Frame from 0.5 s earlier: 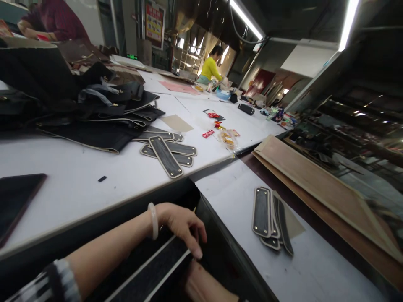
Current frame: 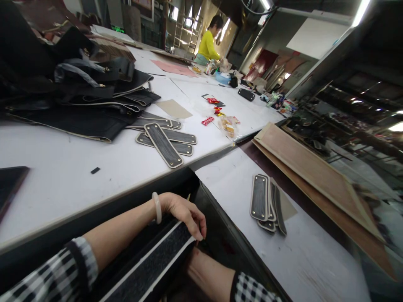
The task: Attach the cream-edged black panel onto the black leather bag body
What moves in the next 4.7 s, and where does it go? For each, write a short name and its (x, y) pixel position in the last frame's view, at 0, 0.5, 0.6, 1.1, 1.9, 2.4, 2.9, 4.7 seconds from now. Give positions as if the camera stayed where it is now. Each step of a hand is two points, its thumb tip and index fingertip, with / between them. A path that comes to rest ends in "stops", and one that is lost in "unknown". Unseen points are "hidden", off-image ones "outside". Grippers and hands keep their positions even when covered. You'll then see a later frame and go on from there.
black leather bag body with cream-edged panel: (153, 265) (156, 262) (155, 261) (159, 258) (159, 257) (160, 259) (159, 259) (149, 283)
yellow notched scraper tool: hidden (208, 220) (222, 220) (214, 252) (207, 250) (204, 254) hidden hidden
left hand: (201, 244)/(203, 241) (191, 241)/(201, 232) (193, 241)/(202, 231) (198, 239)/(207, 223) (197, 237)/(209, 215) (195, 236)/(210, 214) (194, 231)/(211, 211) (190, 216)/(183, 235)

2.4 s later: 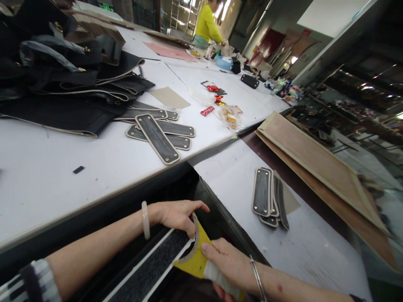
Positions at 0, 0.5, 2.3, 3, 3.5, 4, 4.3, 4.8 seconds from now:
black leather bag body with cream-edged panel: (153, 268) (152, 267) (137, 301) outside outside (136, 300) (139, 294) (144, 296)
yellow notched scraper tool: (203, 258) hidden hidden hidden (213, 217) (191, 206) (191, 208) (192, 212)
left hand: (192, 241)/(209, 214) (191, 236)/(210, 211) (185, 221)/(179, 240) (185, 222)/(182, 241) (180, 225)/(176, 206) (178, 225)/(174, 191) (178, 222)/(184, 200) (179, 223)/(186, 213)

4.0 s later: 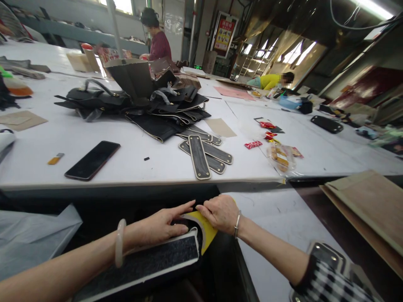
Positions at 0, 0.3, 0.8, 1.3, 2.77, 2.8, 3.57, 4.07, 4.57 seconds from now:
black leather bag body with cream-edged panel: (140, 266) (144, 262) (145, 267) (144, 268) (142, 265) (144, 266) (139, 269) (125, 273) (115, 277)
yellow notched scraper tool: (205, 226) (204, 227) (204, 232) (204, 236) (205, 224) (206, 222) (179, 224) (111, 246) (93, 252)
left hand: (188, 231)/(196, 202) (189, 229)/(201, 213) (190, 229)/(198, 227) (189, 233)/(199, 231) (184, 231)/(189, 231) (180, 229)/(185, 229) (65, 274)/(100, 251) (58, 280)/(70, 249) (56, 283)/(68, 250)
right hand: (199, 206)/(209, 216) (194, 208)/(205, 216) (193, 211)/(205, 219) (194, 214)/(205, 225) (192, 226)/(190, 224) (192, 225)/(191, 224) (170, 235)/(179, 214) (94, 235)/(117, 231) (56, 258)/(92, 236)

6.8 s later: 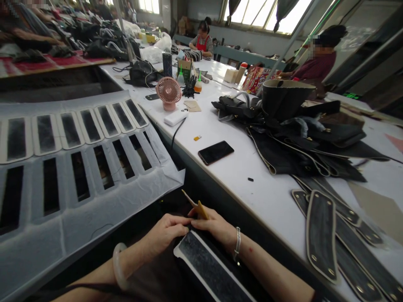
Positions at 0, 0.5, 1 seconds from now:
black leather bag body with cream-edged panel: (210, 268) (212, 275) (220, 286)

